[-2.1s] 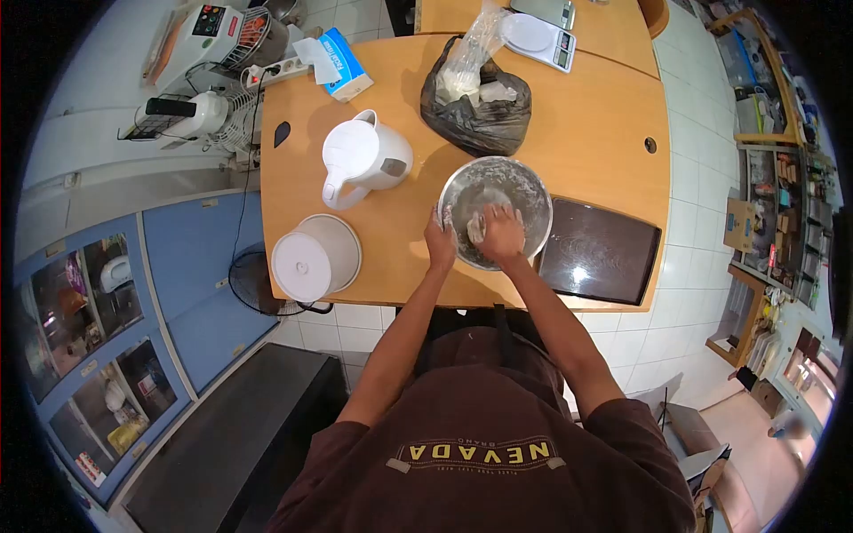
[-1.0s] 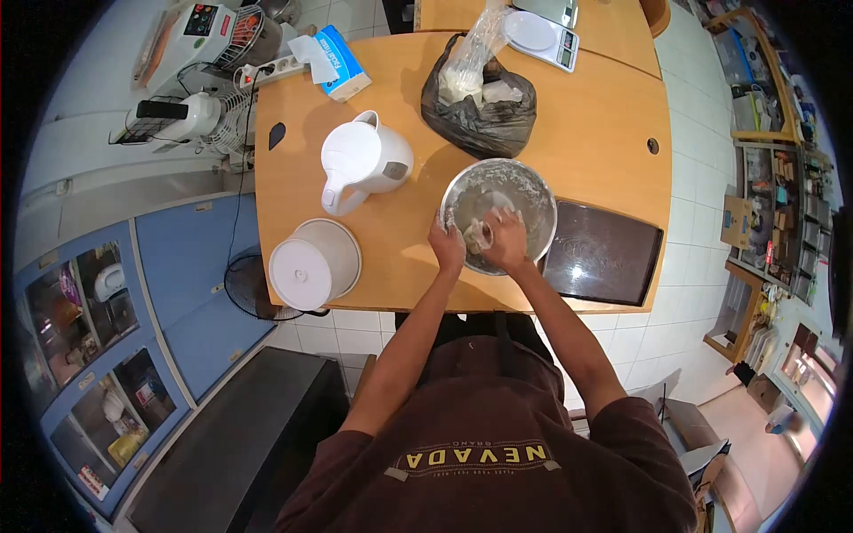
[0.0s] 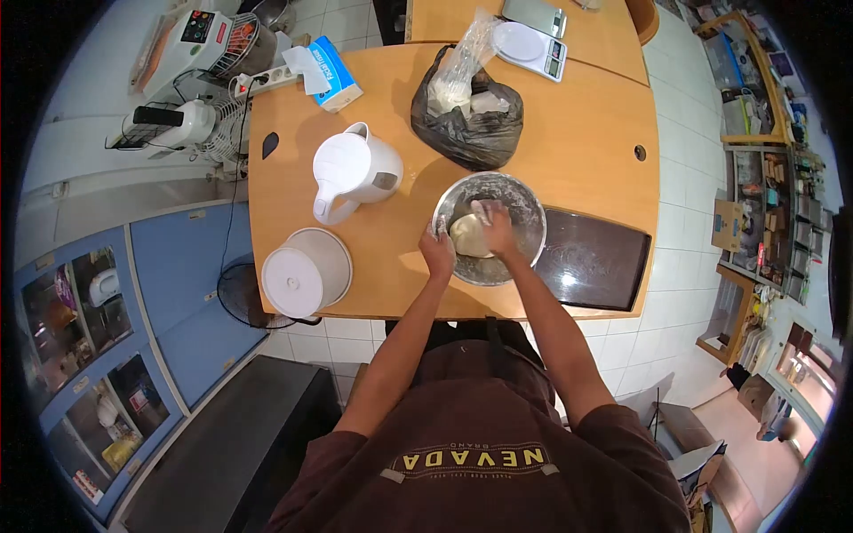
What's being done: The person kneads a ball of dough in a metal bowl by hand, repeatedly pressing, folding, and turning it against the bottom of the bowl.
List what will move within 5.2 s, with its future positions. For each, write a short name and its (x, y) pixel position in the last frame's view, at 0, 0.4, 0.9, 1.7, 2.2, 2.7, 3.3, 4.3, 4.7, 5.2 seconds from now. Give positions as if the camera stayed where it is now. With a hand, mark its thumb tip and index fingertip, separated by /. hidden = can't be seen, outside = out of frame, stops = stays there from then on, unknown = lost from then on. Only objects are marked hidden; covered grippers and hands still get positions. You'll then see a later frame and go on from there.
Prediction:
right hand: (475, 214)/(484, 201) (481, 232)/(500, 217) (482, 226)/(484, 207) (465, 238)/(468, 224) (463, 234)/(463, 216) (474, 211)/(479, 207) (459, 242)/(474, 247) (486, 237)/(512, 219) (490, 235)/(501, 215) (477, 242)/(475, 208)

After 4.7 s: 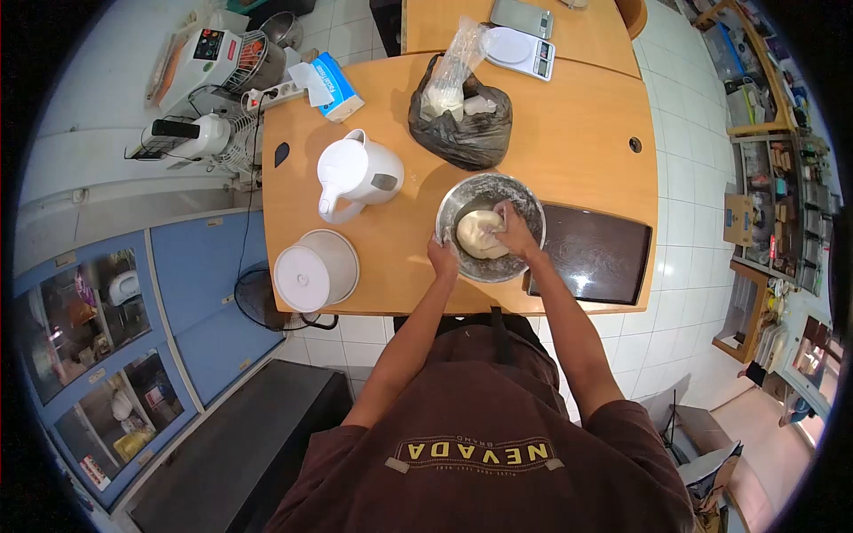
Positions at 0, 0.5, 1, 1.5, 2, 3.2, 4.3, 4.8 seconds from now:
right hand: (486, 230)/(496, 211) (474, 238)/(470, 205) (488, 237)/(489, 222) (463, 251)/(479, 246) (473, 216)/(476, 220) (468, 218)/(476, 202) (472, 226)/(478, 218) (463, 208)/(470, 201)

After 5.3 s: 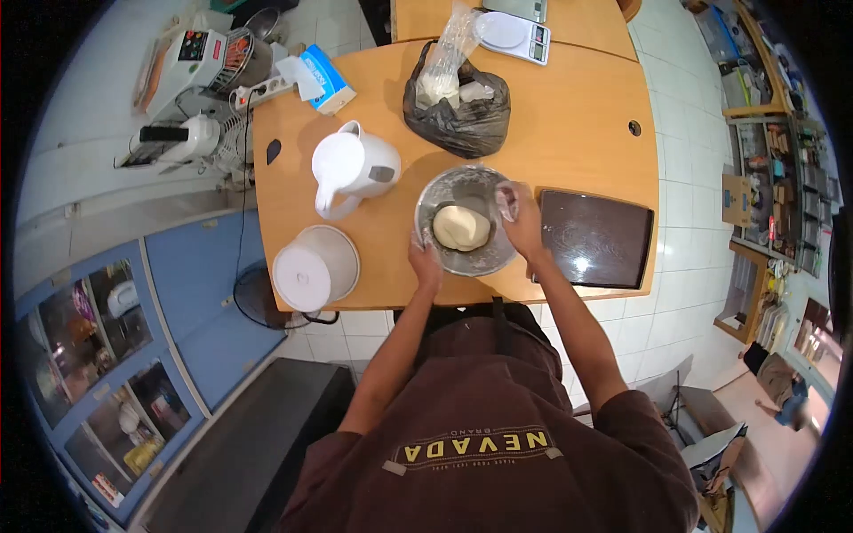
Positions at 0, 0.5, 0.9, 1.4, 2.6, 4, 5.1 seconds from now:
left hand: (428, 236)/(417, 225) (462, 244)/(474, 218) (464, 241)/(475, 209) (470, 242)/(470, 218) (483, 218)/(471, 198) (486, 199)/(476, 201) (480, 226)/(472, 213)
right hand: (497, 204)/(503, 185) (506, 246)/(518, 226) (505, 248)/(519, 226) (503, 244)/(514, 223) (505, 251)/(521, 220) (499, 249)/(519, 218) (495, 244)/(508, 218)

